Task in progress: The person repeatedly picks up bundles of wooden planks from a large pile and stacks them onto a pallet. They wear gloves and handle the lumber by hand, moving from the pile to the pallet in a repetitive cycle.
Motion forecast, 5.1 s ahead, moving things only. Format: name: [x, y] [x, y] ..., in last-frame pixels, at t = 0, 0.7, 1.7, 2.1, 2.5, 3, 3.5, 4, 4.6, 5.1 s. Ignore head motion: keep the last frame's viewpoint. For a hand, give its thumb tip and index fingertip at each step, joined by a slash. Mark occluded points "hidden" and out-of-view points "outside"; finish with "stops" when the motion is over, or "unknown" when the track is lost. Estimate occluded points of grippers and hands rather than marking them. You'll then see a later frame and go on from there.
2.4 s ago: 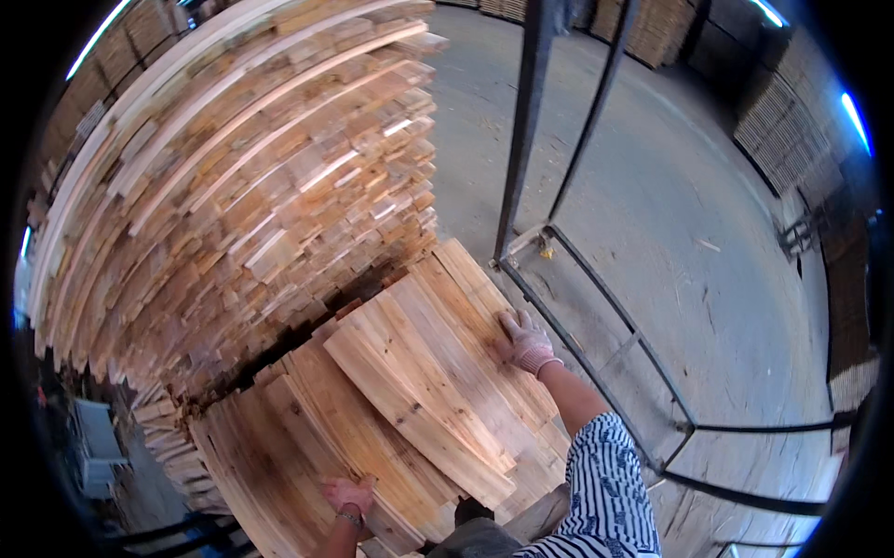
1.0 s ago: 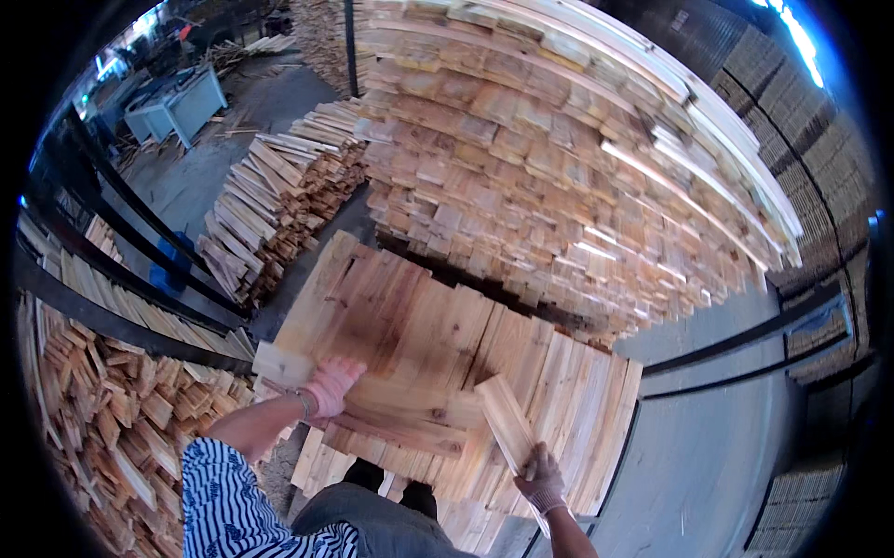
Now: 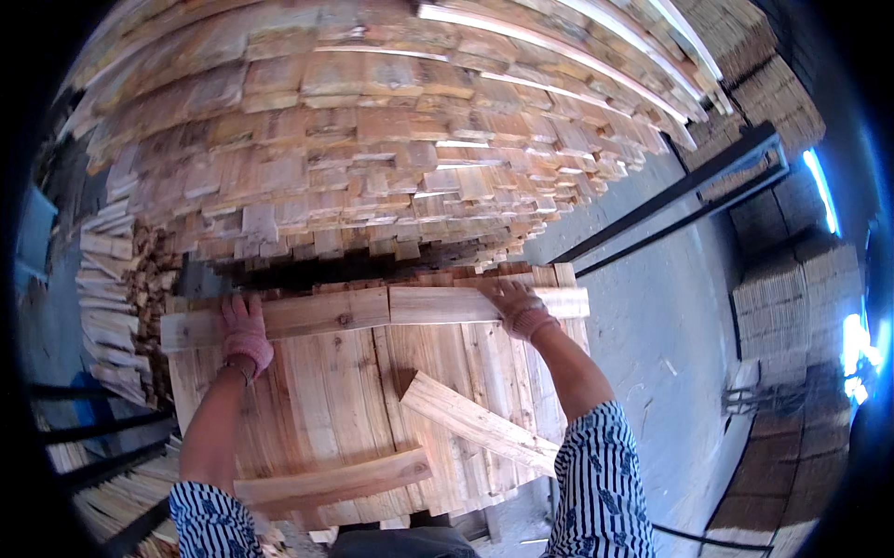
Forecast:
pale wooden plank: [486, 304] [488, 286] stops
long brown wooden plank: [332, 483] [332, 483] [254, 507] [251, 534] [303, 548] [316, 515] [250, 520] [319, 476] stops
small bunch of pale planks: [482, 424] [478, 426] [504, 474] [507, 482] [512, 477] [566, 470] [530, 400] [516, 404] [534, 428] [514, 445]
left hand: [258, 341]/[250, 296] [293, 424]/[261, 367] [254, 510]/[241, 488] [240, 532]/[240, 518] [291, 546]/[298, 539] [296, 508]/[302, 490] [279, 528]/[256, 526] [326, 491]/[322, 471] [330, 515]/[303, 476] [326, 511]/[301, 471]
right hand: [502, 315]/[484, 284] [471, 439]/[478, 387] [517, 459]/[508, 461] [525, 466]/[511, 460] [522, 468]/[513, 459] [582, 457]/[567, 457] [530, 429]/[552, 383] [523, 430]/[532, 381] [550, 449]/[545, 409] [527, 455]/[511, 425]

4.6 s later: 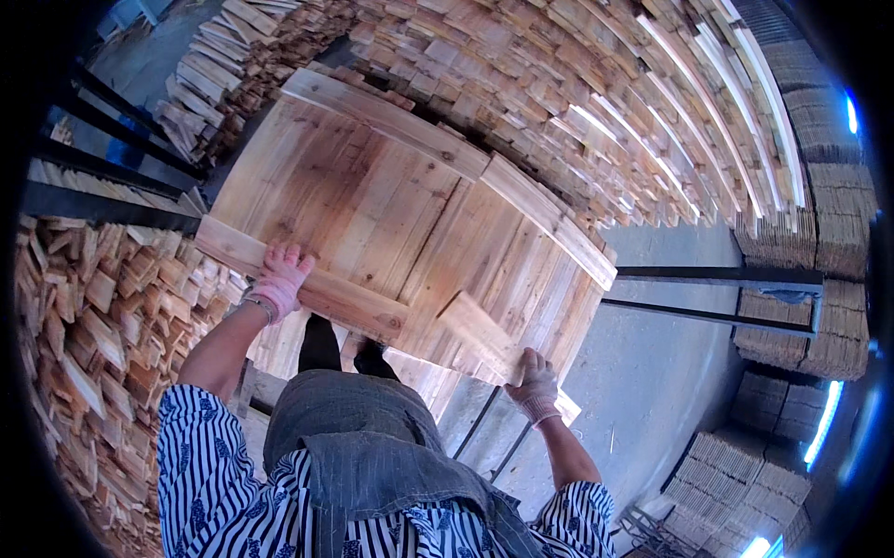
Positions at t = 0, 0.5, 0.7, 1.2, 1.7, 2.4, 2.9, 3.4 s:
small bunch of pale planks: [508, 357] [483, 358] [484, 341] [486, 361] stops
yellowish wooden plank: hidden hidden hidden [311, 189] [254, 136] [248, 149] [216, 177] [216, 177]
left hand: [297, 308]/[306, 259] [297, 301]/[308, 254] [327, 314]/[307, 256] [317, 235]/[305, 217] [270, 203]/[244, 162] [280, 187]/[267, 159] [262, 281]/[243, 260] unknown
right hand: [506, 386]/[528, 348] [485, 378]/[493, 342] [486, 372]/[507, 330] [420, 282]/[441, 262] [433, 359]/[447, 343] [403, 324]/[413, 309] [329, 270]/[329, 252] unknown

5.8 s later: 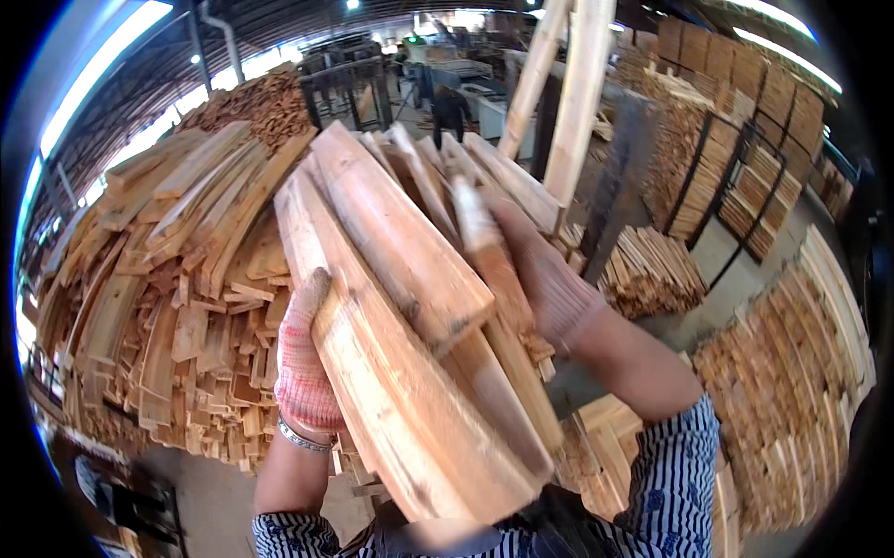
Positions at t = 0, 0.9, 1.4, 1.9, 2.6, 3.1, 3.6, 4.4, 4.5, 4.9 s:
bundle of wooden planks: [405, 328] [473, 287] [692, 421] [683, 510] [673, 499] [661, 478] [655, 459] [659, 457] [668, 469] [651, 467]
left hand: [313, 277]/[363, 274] [364, 400]/[385, 371] [643, 434]/[638, 422] [678, 475]/[672, 474] [640, 451]/[640, 411] [623, 406]/[620, 378] [620, 388]/[612, 378] stops
right hand: [473, 267]/[469, 208] [587, 422]/[571, 322] [699, 482]/[703, 444] outside [649, 500]/[677, 498] [659, 485]/[675, 484] [658, 465]/[682, 472] [649, 455]/[671, 463] [659, 468]/[679, 476] [670, 484]/[679, 492]

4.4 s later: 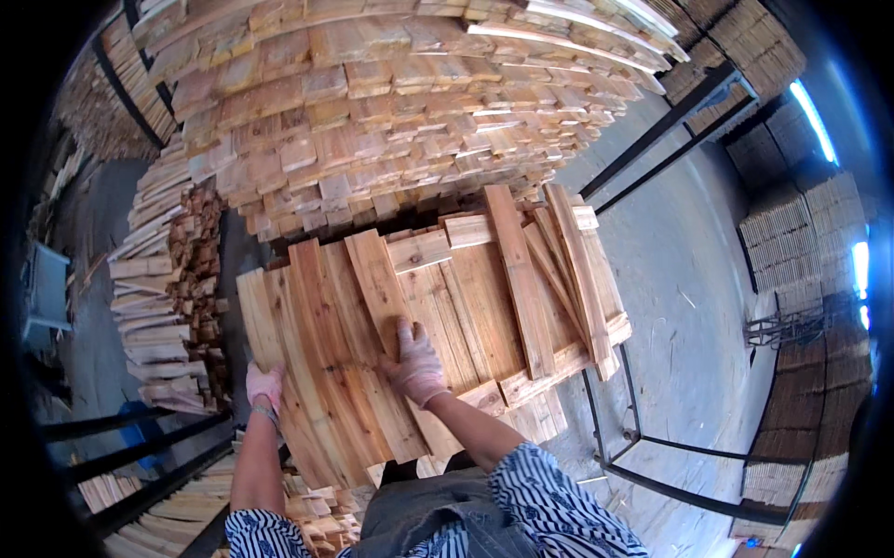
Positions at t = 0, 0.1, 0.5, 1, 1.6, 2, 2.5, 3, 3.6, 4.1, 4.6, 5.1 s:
bundle of wooden planks: [391, 342] [415, 333] [402, 354] [455, 324] [419, 336] stops
left hand: [279, 367]/[261, 360] [280, 365]/[262, 356] [273, 358]/[262, 351] [252, 359]/[250, 357] [323, 368]/[282, 364] [338, 368]/[290, 366] [344, 367]/[297, 366] [344, 371]/[297, 370] [352, 370]/[308, 366] [385, 370]/[353, 359] unknown
right hand: [383, 360]/[406, 318] [408, 350]/[432, 310] [438, 328]/[456, 303] [482, 338]/[493, 307] [562, 298]/[595, 273] [542, 316]/[559, 285] [536, 336]/[546, 301] [559, 333]/[571, 299] [521, 311]/[531, 282] [503, 299]/[512, 264] outside unknown

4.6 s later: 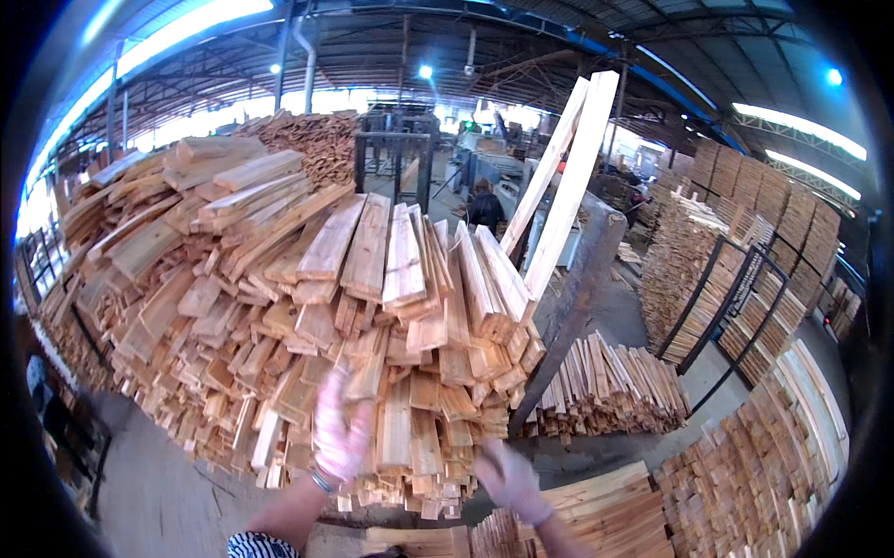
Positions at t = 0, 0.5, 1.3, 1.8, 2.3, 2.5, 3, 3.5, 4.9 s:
bundle of wooden planks: [384, 251] [396, 260] [422, 312] [418, 354] [580, 388] [624, 440] [620, 526] outside hidden
left hand: [367, 407]/[339, 368] [357, 297]/[343, 254] [373, 354]/[382, 319] [395, 370]/[402, 361] [539, 497]/[549, 484] [589, 550]/[600, 537] outside/[596, 557] outside outside
right hand: [478, 463]/[488, 440] [397, 264]/[426, 274] [431, 350]/[464, 334] [421, 386]/[468, 353] [537, 523]/[610, 488] outside/[652, 544] outside outside unknown

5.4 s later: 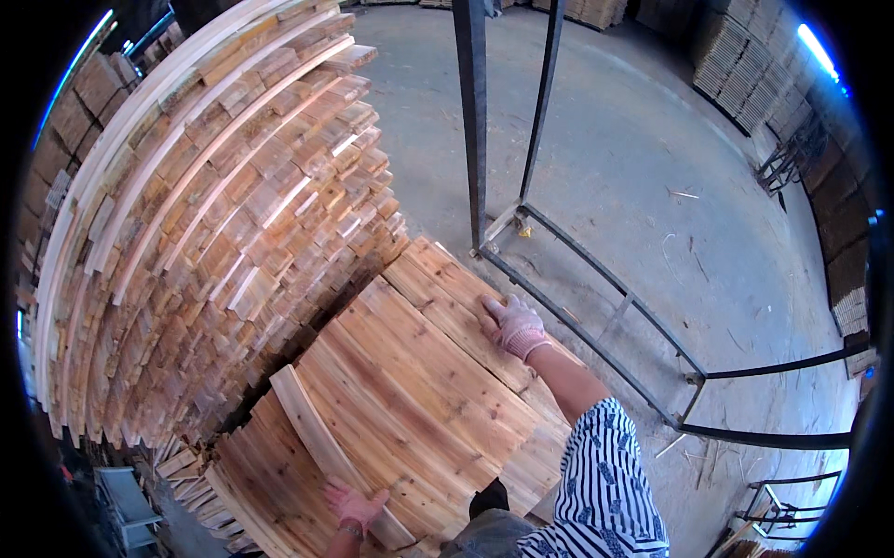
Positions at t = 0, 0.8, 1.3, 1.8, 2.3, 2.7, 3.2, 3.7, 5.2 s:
narrow pale wooden plank: [332, 458] [367, 460] [526, 445] [499, 452] [458, 470] outside [389, 547] outside hidden
left hand: [388, 494]/[323, 479] [398, 499]/[353, 470] [389, 544]/[377, 522] [371, 556]/[361, 539] [423, 553]/[406, 524] outside outside/[372, 539] outside/[364, 546] unknown
right hand: [486, 322]/[487, 299] [405, 424]/[423, 380] [526, 425]/[529, 419] [517, 418]/[516, 414] [454, 482]/[452, 465] [403, 553]/[391, 538] [437, 512]/[432, 498] [391, 514]/[377, 500] unknown

